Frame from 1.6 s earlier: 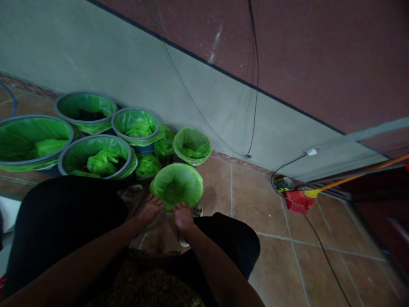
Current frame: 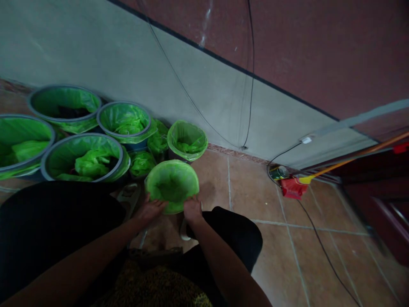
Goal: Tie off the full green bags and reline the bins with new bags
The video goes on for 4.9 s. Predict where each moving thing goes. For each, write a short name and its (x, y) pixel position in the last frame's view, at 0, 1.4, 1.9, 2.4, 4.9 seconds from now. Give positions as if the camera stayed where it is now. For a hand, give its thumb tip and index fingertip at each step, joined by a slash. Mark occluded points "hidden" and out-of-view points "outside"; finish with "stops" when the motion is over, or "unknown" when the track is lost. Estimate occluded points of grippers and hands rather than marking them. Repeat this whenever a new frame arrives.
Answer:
left hand: (158, 210)/(168, 205) (157, 207)/(164, 201) (151, 209)/(152, 210) (151, 207)/(152, 211) unknown
right hand: (188, 204)/(185, 205) (176, 208)/(174, 207) (171, 212)/(171, 213) (177, 210)/(175, 211) unknown

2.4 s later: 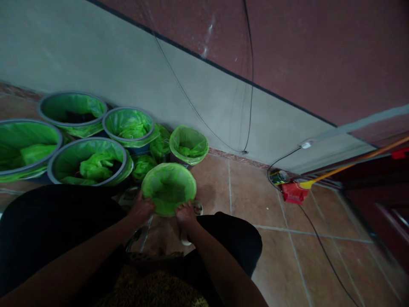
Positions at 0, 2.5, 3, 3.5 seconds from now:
small pale bin with green liner: (169, 188) hidden hidden (179, 145)

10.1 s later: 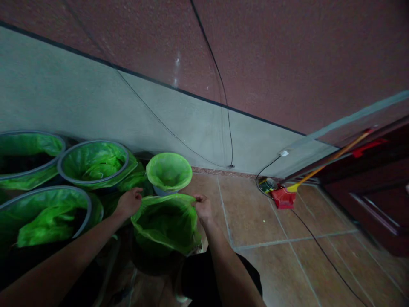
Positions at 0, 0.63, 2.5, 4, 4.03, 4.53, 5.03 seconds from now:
full green drawstring bag: (166, 223) (168, 224) (166, 221) (165, 235) (165, 235) stops
left hand: (139, 200)/(143, 193) (150, 198)/(148, 191) (148, 194)/(147, 196) (176, 204)/(182, 211) (177, 207)/(181, 214) (175, 219)/(169, 227) (175, 218)/(169, 229)
right hand: (191, 203)/(191, 198) (193, 213)/(192, 209) (192, 247)/(193, 241) (175, 201)/(174, 205) (178, 199)/(177, 203) (173, 196)/(175, 193) unknown

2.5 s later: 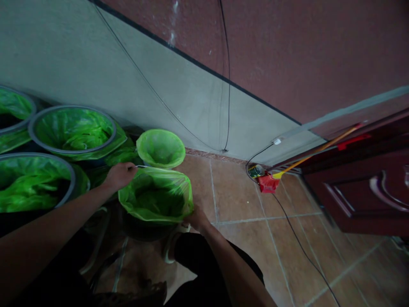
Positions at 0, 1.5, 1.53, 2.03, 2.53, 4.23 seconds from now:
full green drawstring bag: (157, 196) (154, 206) (154, 207) (153, 208) (152, 209) (155, 201)
left hand: (138, 169)/(136, 172) (167, 178)/(173, 186) (167, 181)/(172, 189) (165, 193)/(159, 200) (166, 192)/(159, 202) (149, 189)/(148, 195)
right hand: (180, 220)/(182, 215) (166, 175)/(164, 180) (169, 173)/(168, 178) (164, 168)/(166, 167) unknown

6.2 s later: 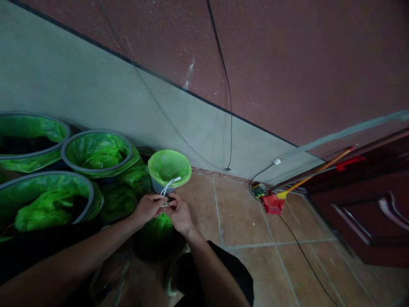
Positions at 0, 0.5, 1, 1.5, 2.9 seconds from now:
left hand: (170, 199)/(168, 206) (167, 197)/(164, 205) (164, 210)/(166, 209) (153, 209)/(155, 214) unknown

